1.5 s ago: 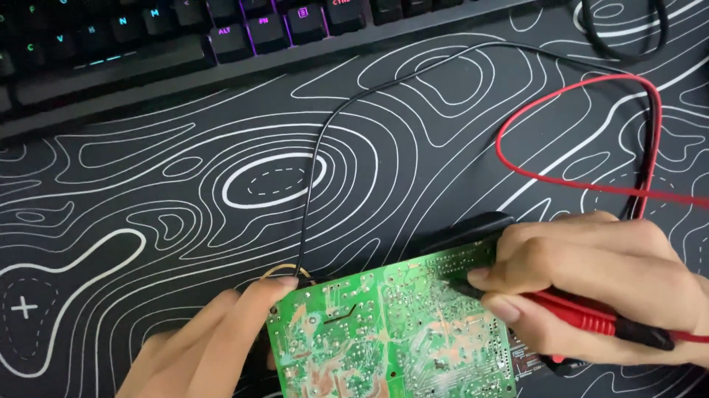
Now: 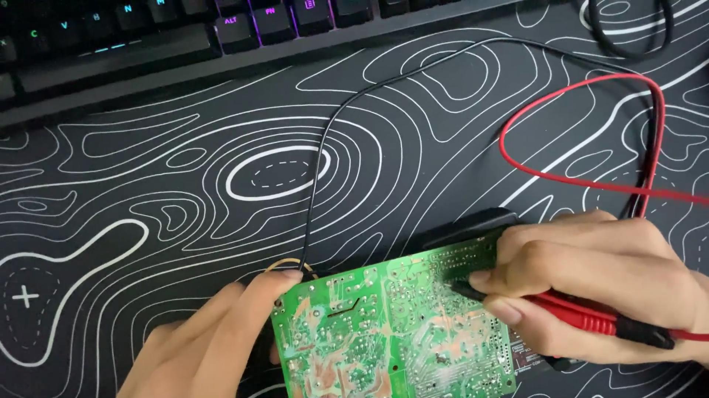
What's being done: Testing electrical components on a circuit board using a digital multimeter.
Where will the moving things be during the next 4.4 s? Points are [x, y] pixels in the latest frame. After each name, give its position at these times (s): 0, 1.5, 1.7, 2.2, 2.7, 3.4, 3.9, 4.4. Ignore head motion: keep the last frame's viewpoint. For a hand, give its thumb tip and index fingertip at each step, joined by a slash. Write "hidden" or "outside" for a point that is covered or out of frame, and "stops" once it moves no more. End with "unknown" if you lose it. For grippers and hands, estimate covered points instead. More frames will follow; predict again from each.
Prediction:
red multimeter probe: [571, 313] [611, 265] [613, 232] [491, 208] [511, 210] [529, 211] stops
green circuit board: [397, 336] [399, 339] [404, 351] [402, 361] [400, 350] [399, 348] [396, 340] [396, 341]
left hand: outside/[296, 267] outside/[288, 222] outside/[285, 234] outside/[285, 245] outside/[287, 241] outside/[281, 235] outside/[281, 227] outside/[276, 229]
right hand: [488, 299]/[500, 300] [535, 294]/[553, 270] [611, 238]/[536, 221] [473, 211]/[465, 216] [505, 197]/[477, 184] [520, 200]/[485, 162] [522, 195]/[487, 157] [526, 192]/[486, 159]

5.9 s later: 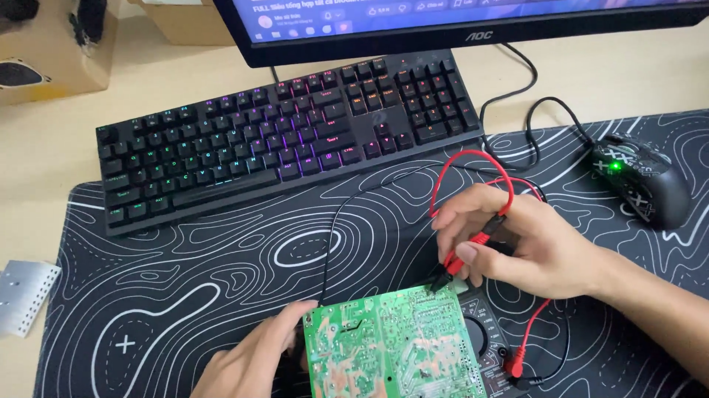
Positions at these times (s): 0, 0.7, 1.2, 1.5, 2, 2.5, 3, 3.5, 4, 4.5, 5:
red multimeter probe: [466, 252] [467, 249] [475, 248] [479, 248] [426, 324] [428, 324] [425, 344] [425, 318] [424, 310] [433, 299] [437, 292]
right hand: [460, 249]/[438, 229] [459, 245]/[436, 228] [462, 242]/[436, 224] [471, 239]/[468, 240] [452, 341]/[425, 310] [454, 333]/[427, 307] [443, 345]/[412, 331] [444, 316]/[421, 296] [453, 286]/[435, 282] [461, 270]/[453, 277] [464, 259]/[456, 266]

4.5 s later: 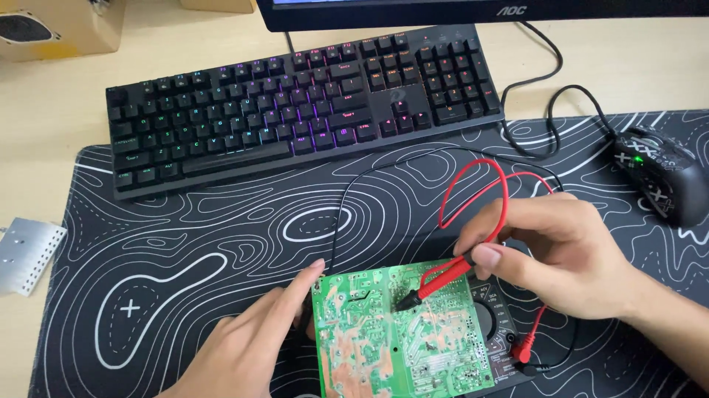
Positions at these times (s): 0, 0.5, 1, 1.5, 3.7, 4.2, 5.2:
red multimeter probe: [443, 277] [448, 271] [452, 257] [445, 305] [444, 320] [439, 329] [443, 309]
left hand: outside/[315, 258] outside/[316, 259] outside/[316, 259] outside/[317, 255] outside [317, 281]/[295, 292] [335, 283]/[313, 307]
right hand: [475, 250]/[465, 257] [478, 239]/[469, 247] [480, 228]/[467, 230] [455, 265]/[443, 281] [445, 289]/[440, 295] [439, 320]/[432, 316] [444, 310]/[439, 294]

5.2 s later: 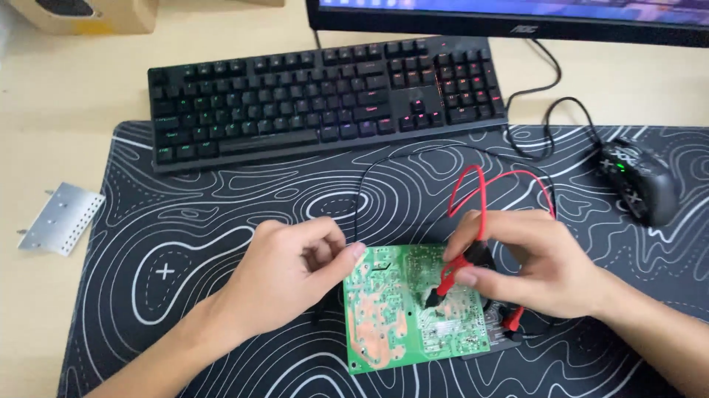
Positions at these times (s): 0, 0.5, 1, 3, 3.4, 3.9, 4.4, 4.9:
black multimeter probe: [339, 303] [339, 303] [339, 303] [339, 303] hidden hidden hidden [314, 249]
left hand: [360, 251]/[339, 272] [355, 251]/[348, 271] [354, 245]/[349, 268] outside/[431, 394] [333, 322]/[307, 312] [323, 263]/[337, 240] [334, 248]/[327, 250] [328, 260]/[327, 241]
right hand: [455, 274]/[450, 263] [458, 279]/[449, 264] [460, 280]/[467, 277] [454, 275]/[456, 264] [456, 276]/[451, 270] [452, 269]/[449, 256] stops

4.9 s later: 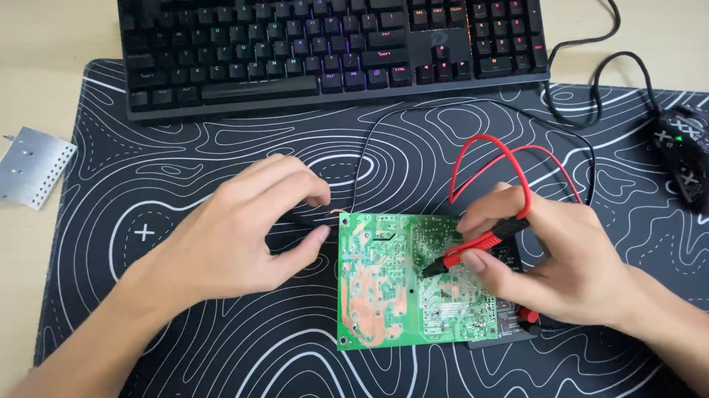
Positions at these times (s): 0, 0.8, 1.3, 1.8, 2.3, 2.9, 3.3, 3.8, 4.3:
red multimeter probe: [473, 247] [473, 245] [475, 244] [474, 244] [473, 246] [473, 246] [469, 250] [477, 247] [491, 242]
black multimeter probe: [301, 219] [288, 218] [288, 228] [291, 238] [275, 213] [275, 226] [307, 210] [310, 199] [288, 229]
left hand: [324, 230]/[323, 208] [303, 229]/[311, 213] [312, 225]/[322, 221] [319, 253]/[325, 240] [287, 229]/[296, 220] [315, 229]/[319, 220] [340, 222]/[339, 210] [352, 223]/[303, 258] [329, 217]/[289, 256]
right hand: [469, 256]/[469, 231] [469, 251]/[473, 228] [469, 251]/[474, 229] [470, 253]/[474, 226] [468, 258]/[473, 228] [467, 256]/[474, 228] [465, 261]/[470, 230] [472, 254]/[474, 225] [484, 246]/[486, 227]

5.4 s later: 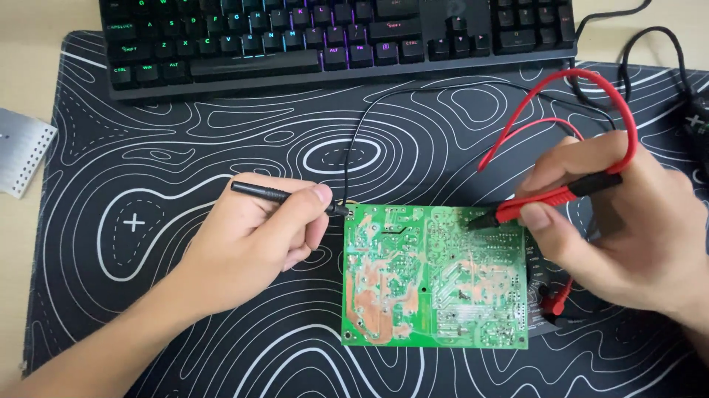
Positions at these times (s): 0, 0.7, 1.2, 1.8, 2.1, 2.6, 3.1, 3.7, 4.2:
red multimeter probe: [543, 201] [539, 174] [530, 170] [529, 168] [530, 167] [531, 166] [533, 168] [535, 173] [539, 171]
black multimeter probe: [288, 198] [285, 209] [286, 209] [286, 208] [284, 208] [283, 208] [282, 215] stops
left hand: [324, 190]/[303, 258] [320, 200]/[294, 260] [327, 190]/[282, 256] [325, 192]/[286, 255] [324, 193]/[285, 254] [324, 194]/[287, 256] [320, 196]/[303, 264] [321, 194]/[293, 257] [320, 200]/[287, 258]
right hand: [528, 207]/[543, 178] [533, 162]/[539, 163] [526, 155]/[532, 155] [524, 152]/[533, 157] [525, 150]/[534, 155] [525, 152]/[533, 156] [528, 154]/[533, 158] [528, 158]/[520, 146] [532, 158]/[527, 149]

